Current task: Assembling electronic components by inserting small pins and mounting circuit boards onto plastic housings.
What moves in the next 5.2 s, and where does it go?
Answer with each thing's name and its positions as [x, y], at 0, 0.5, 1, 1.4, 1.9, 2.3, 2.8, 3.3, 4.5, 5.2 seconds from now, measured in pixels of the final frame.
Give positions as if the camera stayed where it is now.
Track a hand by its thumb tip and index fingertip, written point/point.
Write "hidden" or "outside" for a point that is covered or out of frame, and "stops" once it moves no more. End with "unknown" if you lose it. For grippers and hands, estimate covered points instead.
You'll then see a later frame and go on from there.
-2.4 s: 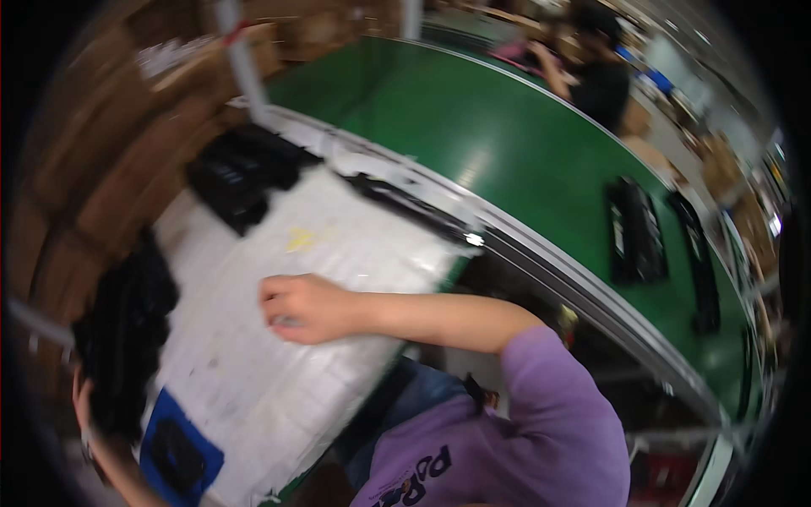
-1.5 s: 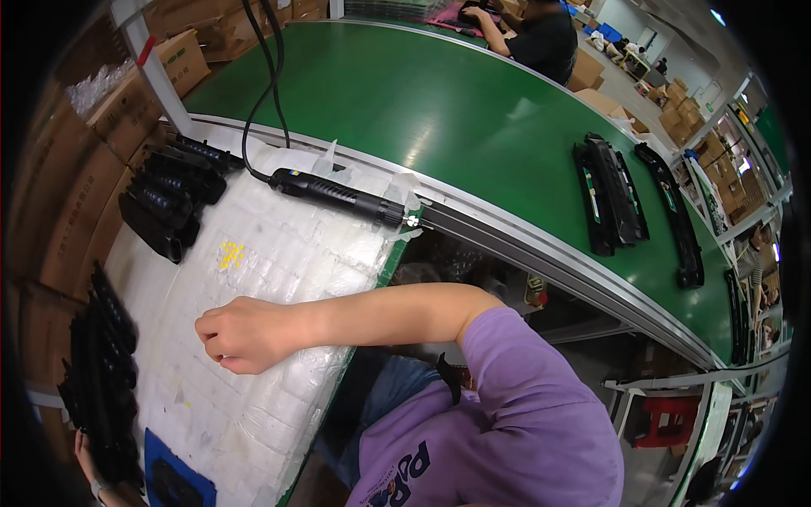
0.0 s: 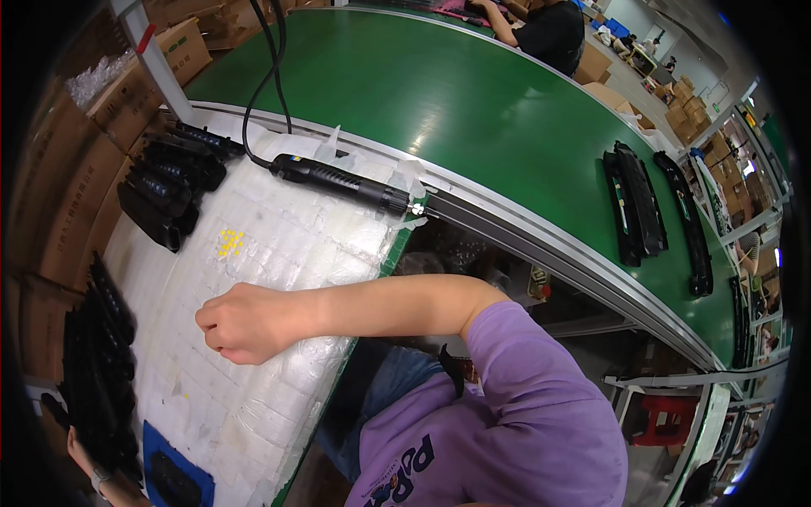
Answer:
black plastic housing: hidden hidden hidden hidden [227, 325] [269, 334] [252, 375] [248, 371] [258, 370] [258, 370]
black plastic housing: [56, 411] [65, 360] [82, 343] [105, 324] [158, 286] [210, 312] [211, 337] [225, 345] [234, 344] [234, 344]
black plastic housing: hidden hidden hidden hidden hidden [105, 354] [105, 354] [106, 345] [198, 342] [204, 334]
black plastic housing: hidden hidden hidden hidden hidden hidden hidden [101, 421] [92, 401] [119, 342]
right hand: [229, 352]/[231, 350] [232, 341]/[233, 340] [229, 342]/[231, 339] [229, 330]/[229, 329] [284, 326]/[236, 301] [288, 335]/[248, 321] [269, 381]/[221, 372] [269, 378]/[218, 361] [250, 364]/[216, 331] [210, 343]/[172, 325]

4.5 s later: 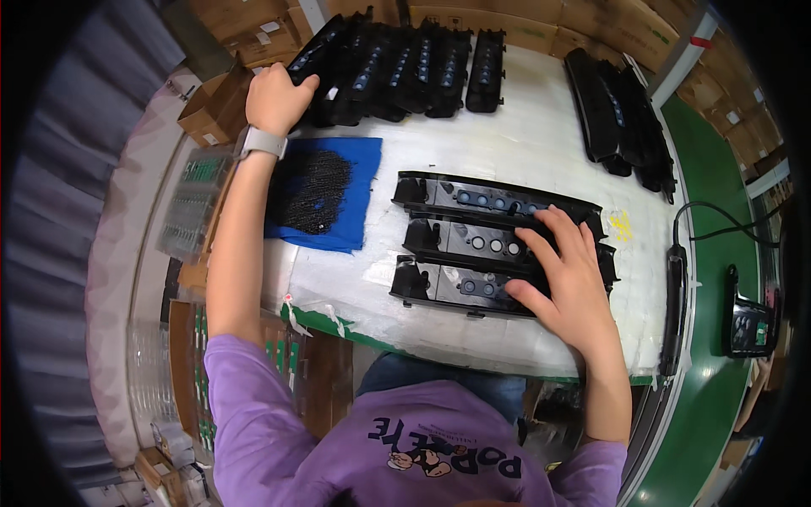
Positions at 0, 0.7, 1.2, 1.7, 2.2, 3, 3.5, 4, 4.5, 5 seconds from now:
black plastic housing: [317, 53] [458, 90] [539, 184] [522, 193] [541, 156] [498, 170] stops
black plastic housing: hidden hidden [311, 75] [311, 75] [311, 75] [311, 75] [319, 54] [313, 93] [490, 350] [484, 331]
left hand: [313, 75]/[283, 70] [384, 148]/[378, 88] [471, 202]/[506, 159] [465, 215]/[500, 183] [463, 183]/[480, 147] [400, 87]/[394, 81] [318, 64]/[307, 78] [301, 143]/[287, 101] [394, 360]/[440, 314] [424, 348]/[440, 306]
right hand: [511, 287]/[531, 234] [553, 255]/[569, 203] [592, 209]/[597, 184] [577, 192]/[579, 175] [627, 172]/[640, 156] [574, 208]/[570, 191] [576, 206]/[569, 191] [581, 195]/[578, 181] [558, 405]/[599, 338] [531, 362]/[544, 334]

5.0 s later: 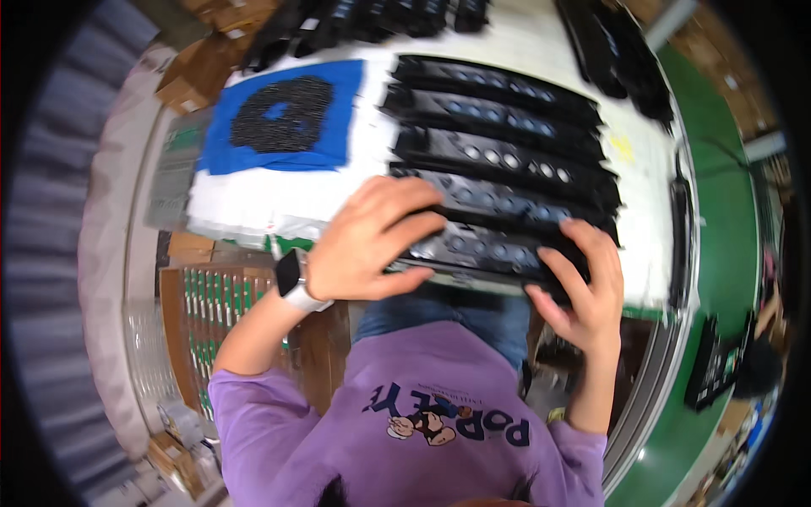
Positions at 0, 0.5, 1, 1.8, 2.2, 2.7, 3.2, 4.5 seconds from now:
dark rubber button strip: hidden hidden hidden [544, 110] [527, 115] [513, 159] stops
left hand: [421, 271]/[439, 220] [251, 30]/[249, 29] [267, 21]/[261, 18] [526, 78]/[534, 50] [477, 111]/[482, 101] [478, 149]/[487, 137] [495, 127]/[501, 114] [269, 295]/[251, 293]
right hand: [541, 288]/[554, 253] [551, 279]/[567, 249] [574, 249]/[580, 226] [557, 118]/[551, 96] [581, 139]/[570, 118] [557, 174]/[544, 157] [577, 162]/[579, 150] [483, 289]/[465, 235]

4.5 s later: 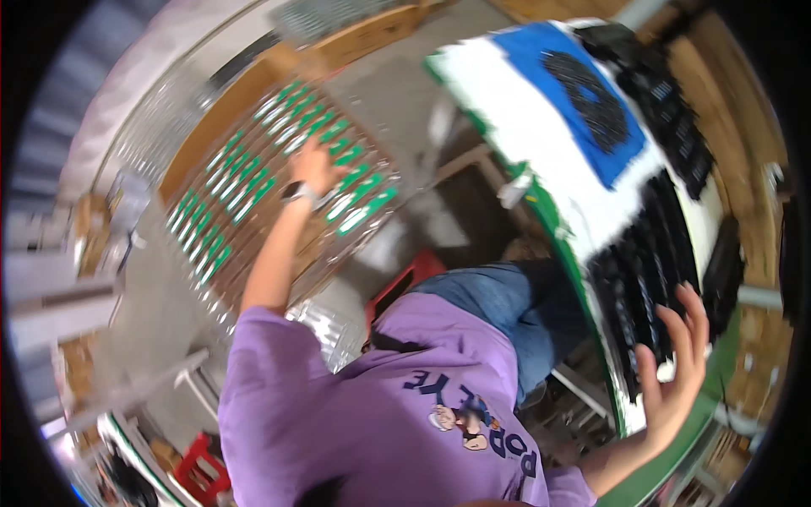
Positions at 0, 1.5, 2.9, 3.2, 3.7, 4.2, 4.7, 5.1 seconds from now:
green circuit board: hidden [363, 211] [356, 204] [592, 251] [654, 325] [697, 278] [676, 239] [677, 240]
green circuit board: hidden hidden hidden [556, 256] [638, 312] [669, 235] [679, 202] [676, 221]
green circuit board: hidden hidden hidden [580, 202] [669, 284] [681, 222] [677, 187] [674, 195]
green circuit board: hidden [357, 170] [347, 175] [594, 169] [687, 269] [699, 207] [690, 150] [690, 160]
left hand: [344, 170]/[327, 152] [358, 183]/[347, 172] [369, 189]/[365, 175] [618, 231]/[615, 216] [674, 315]/[673, 312] [703, 240]/[691, 243] [694, 181]/[691, 188] [692, 200]/[689, 205]
right hand: [648, 349]/[666, 314] [553, 373]/[568, 350] [548, 373]/[566, 354] [603, 353]/[625, 351] [656, 351]/[669, 333] [705, 290]/[709, 287] [685, 251]/[687, 249] [687, 251]/[688, 250]

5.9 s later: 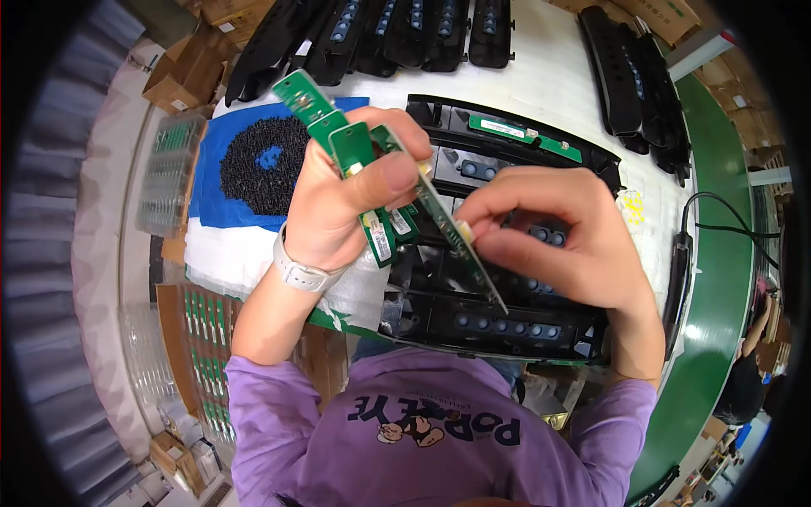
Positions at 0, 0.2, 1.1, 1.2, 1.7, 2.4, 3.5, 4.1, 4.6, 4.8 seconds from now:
green circuit board: [444, 222] [448, 233] [536, 155] [520, 171] [514, 177] hidden [520, 179] stops
green circuit board: [362, 196] [369, 195] [379, 208] [378, 208] [388, 210] [379, 224] [529, 229] hidden hidden hidden
green circuit board: [355, 171] [362, 169] [396, 206] [397, 210] [403, 221] [407, 242] [387, 187] [399, 202] [375, 241] [419, 264]
green circuit board: [317, 117] [320, 115] [367, 112] [363, 110] [368, 120] [358, 108] [373, 145] [377, 142] [386, 116] [394, 162]
left hand: [409, 174]/[419, 150] [411, 175]/[421, 148] [372, 95]/[419, 137] [371, 99]/[407, 144] [391, 112]/[416, 163] [368, 94]/[405, 126] [343, 97]/[405, 91] [365, 102]/[424, 102] [356, 91]/[428, 109] [360, 93]/[428, 118]
right hand: [490, 234]/[474, 216] [489, 254]/[465, 215] [561, 159]/[561, 153] [545, 168]/[547, 163] [540, 176]/[540, 170] [417, 209]/[416, 204] [551, 228]/[553, 222] [475, 216]/[442, 200] [410, 207]/[407, 203] [452, 241]/[456, 222]

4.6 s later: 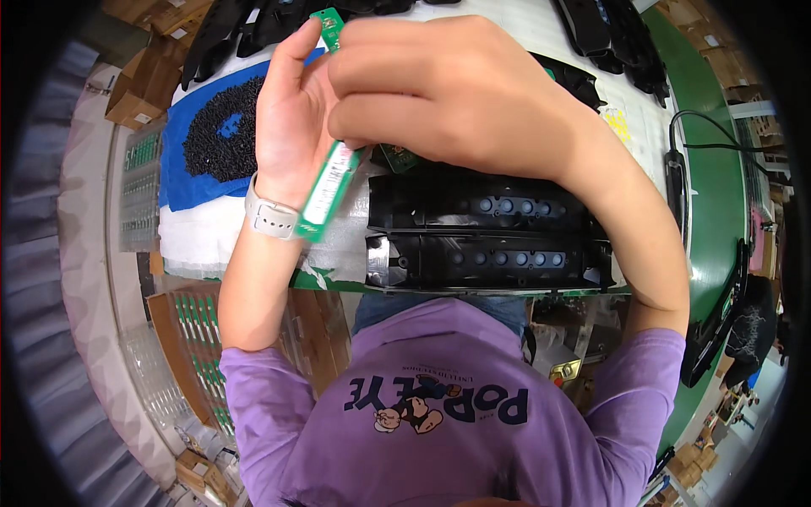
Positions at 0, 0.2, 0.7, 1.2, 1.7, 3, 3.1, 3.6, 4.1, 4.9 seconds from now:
green circuit board: [340, 165] [386, 162] [507, 204] [507, 204] [510, 209] stops
green circuit board: [337, 44] [353, 92] [314, 102] [312, 103] [322, 107] [503, 258] stops
left hand: [303, 28]/[378, 28] [309, 31]/[382, 43] [283, 29]/[374, 23] [294, 31]/[374, 26] [287, 37]/[364, 32] [298, 16]/[380, 35] [299, 18]/[379, 38] [330, 19]/[390, 37] [198, 73]/[212, 60] [185, 137]/[178, 145]
right hand: [373, 125]/[370, 121] [423, 139]/[423, 115] [530, 203]/[538, 199] [530, 197]/[541, 196] [533, 194]/[534, 185] [531, 264]/[537, 258] [530, 264]/[535, 258] [531, 262]/[535, 259] [549, 273]/[546, 257] [548, 271]/[550, 260]

